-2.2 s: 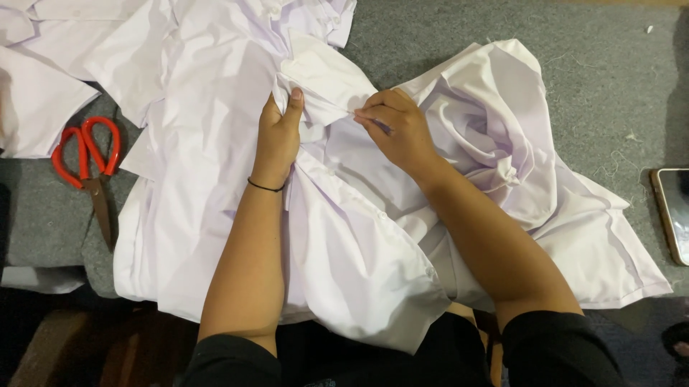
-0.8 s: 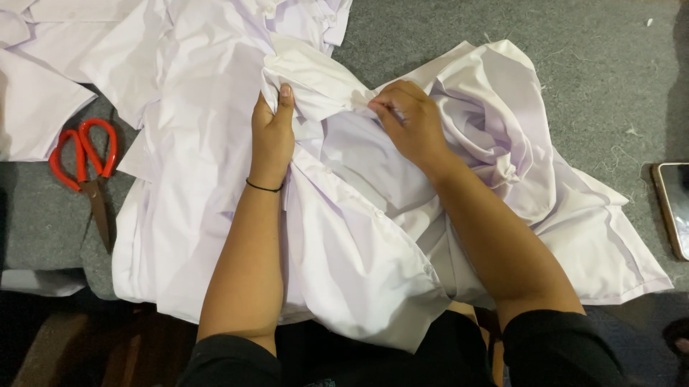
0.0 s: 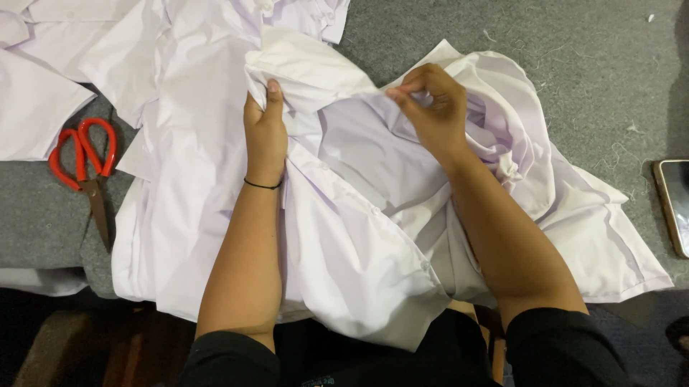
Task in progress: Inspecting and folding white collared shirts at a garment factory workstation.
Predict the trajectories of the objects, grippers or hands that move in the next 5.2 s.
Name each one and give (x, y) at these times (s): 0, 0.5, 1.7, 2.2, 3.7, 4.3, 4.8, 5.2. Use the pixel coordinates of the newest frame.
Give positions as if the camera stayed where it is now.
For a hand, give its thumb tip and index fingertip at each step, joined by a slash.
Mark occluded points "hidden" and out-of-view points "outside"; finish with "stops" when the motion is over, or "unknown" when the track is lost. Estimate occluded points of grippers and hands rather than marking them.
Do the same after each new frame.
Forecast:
left hand: (272, 81)/(273, 66) (257, 78)/(262, 63) (265, 77)/(266, 61) (298, 85)/(315, 87) (345, 127)/(347, 77) (344, 130)/(348, 95) (349, 141)/(344, 79) (335, 123)/(324, 71)
right hand: (388, 90)/(399, 98) (399, 105)/(394, 97) (440, 91)/(438, 97) (475, 56)/(475, 58) (337, 149)/(347, 137) (344, 152)/(339, 148) (348, 147)/(355, 133) (364, 129)/(366, 135)

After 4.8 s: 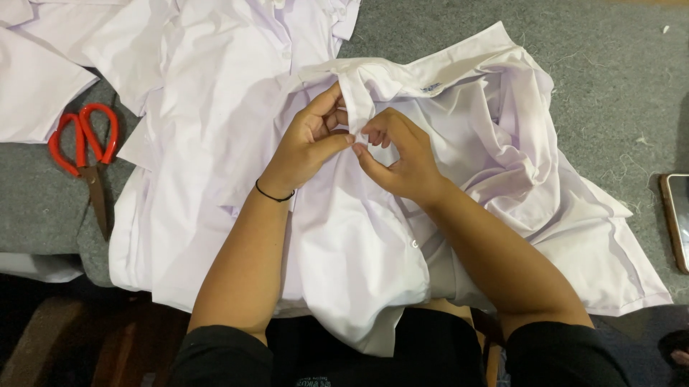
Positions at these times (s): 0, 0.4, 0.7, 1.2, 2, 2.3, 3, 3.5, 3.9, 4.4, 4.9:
left hand: (358, 137)/(356, 74) (344, 118)/(335, 65) (331, 106)/(318, 54) (359, 124)/(348, 118) (319, 91)/(317, 90) (281, 75)/(282, 83) (369, 132)/(361, 154) (349, 121)/(352, 133) (340, 108)/(347, 118) (307, 89)/(318, 97) (307, 88)/(318, 94)
right hand: (356, 144)/(364, 130) (373, 126)/(374, 133) (347, 160)/(357, 164) (357, 137)/(375, 151) (364, 134)/(395, 158) (347, 171)/(376, 174) (364, 145)/(386, 151) (369, 132)/(370, 143) (359, 159)/(382, 175) (384, 143)/(404, 168) (392, 161)/(402, 173)

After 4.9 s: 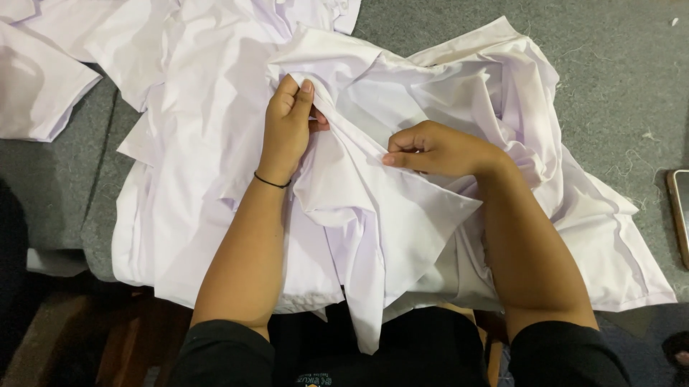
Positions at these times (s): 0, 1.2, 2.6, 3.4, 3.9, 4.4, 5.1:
left hand: (306, 84)/(317, 90) (351, 120)/(356, 137) (345, 120)/(361, 127) (357, 138)/(358, 116) (360, 131)/(365, 123) (356, 127)/(359, 118) (346, 113)/(345, 91)
right hand: (391, 158)/(402, 169) (381, 153)/(380, 141) (389, 135)/(379, 119) (378, 127)/(376, 131) (370, 139)/(368, 140) (372, 132)/(370, 137) (387, 178)/(386, 171)

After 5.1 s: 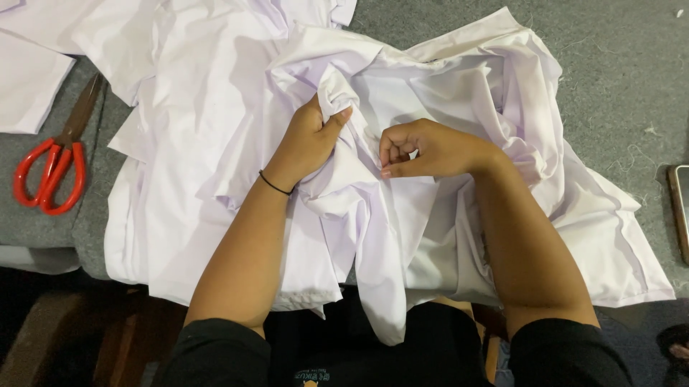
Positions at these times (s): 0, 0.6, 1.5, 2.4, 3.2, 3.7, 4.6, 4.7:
white collared shirt: (439, 177) (440, 177) (443, 180) (439, 178) (427, 166) stops
left hand: (343, 107)/(342, 84) (369, 132)/(370, 117) (370, 195)/(404, 175) (325, 101)/(328, 96) (265, 75)/(270, 63) (286, 77)/(285, 58) (272, 86)/(270, 60) (274, 85)/(271, 58)
right hand: (385, 174)/(385, 167) (396, 111)/(391, 117) (384, 187)/(371, 149) (368, 143)/(377, 72) (479, 59)/(503, 79) (466, 113)/(454, 55) (426, 127)/(429, 115) (396, 181)/(379, 165)

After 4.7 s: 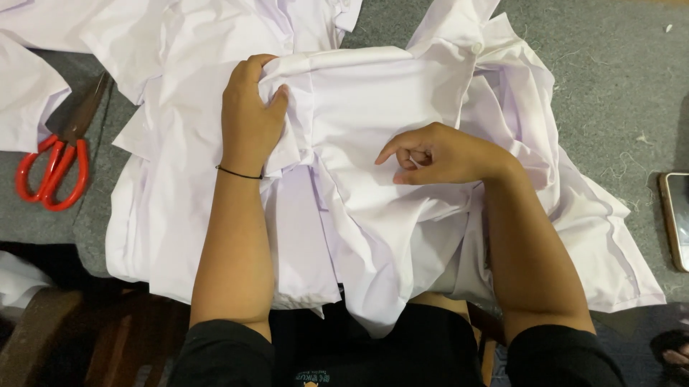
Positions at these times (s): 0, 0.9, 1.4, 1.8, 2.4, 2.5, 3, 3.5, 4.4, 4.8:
white collared shirt: (425, 167) (426, 166) (426, 165) (421, 164) (417, 166) (417, 167) (416, 167) (420, 168) (431, 208) (436, 220)
left hand: (280, 88)/(277, 61) (283, 84)/(277, 64) (275, 81)/(274, 56) (264, 79)/(265, 60) (331, 150)/(335, 124) (331, 154)/(334, 128) (330, 158)/(334, 126) (341, 146)/(339, 120) (338, 271)/(343, 260) (397, 350)/(410, 339)
right hand: (397, 183)/(380, 167) (584, 59)/(580, 57) (444, 89)/(434, 119) (362, 217)/(362, 195) (354, 146)/(350, 130) (353, 143)/(350, 131) (354, 128)/(356, 129) (439, 75)/(455, 70) (415, 248)/(410, 229) (450, 245)/(446, 247)

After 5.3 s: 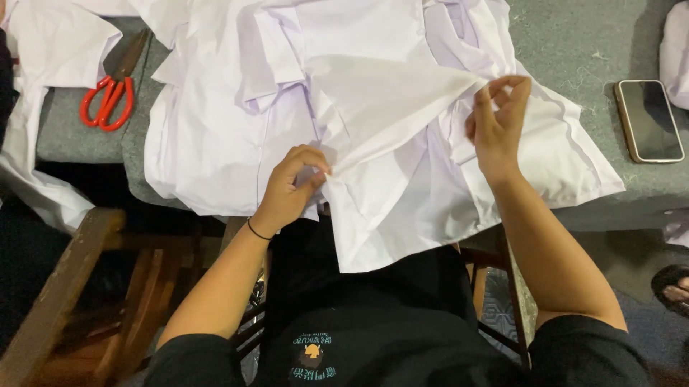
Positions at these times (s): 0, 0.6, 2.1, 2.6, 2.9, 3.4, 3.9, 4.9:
white collared shirt: (403, 103) (400, 104) (402, 108) (403, 107) (403, 109) (399, 106) (394, 106) (376, 109)
left hand: (329, 174)/(329, 173) (325, 194)/(329, 194) (310, 167)/(303, 149) (316, 167)/(317, 150) (346, 166)/(361, 156) (229, 78)/(227, 67) (216, 87)/(216, 79) (163, 84)/(161, 70)
right hand: (487, 88)/(497, 82) (421, 176)/(424, 170) (330, 214)/(345, 207) (372, 190)/(380, 194) (353, 170)/(357, 154) (366, 175)/(373, 169) (331, 144)/(346, 142) (458, 69)/(463, 62)

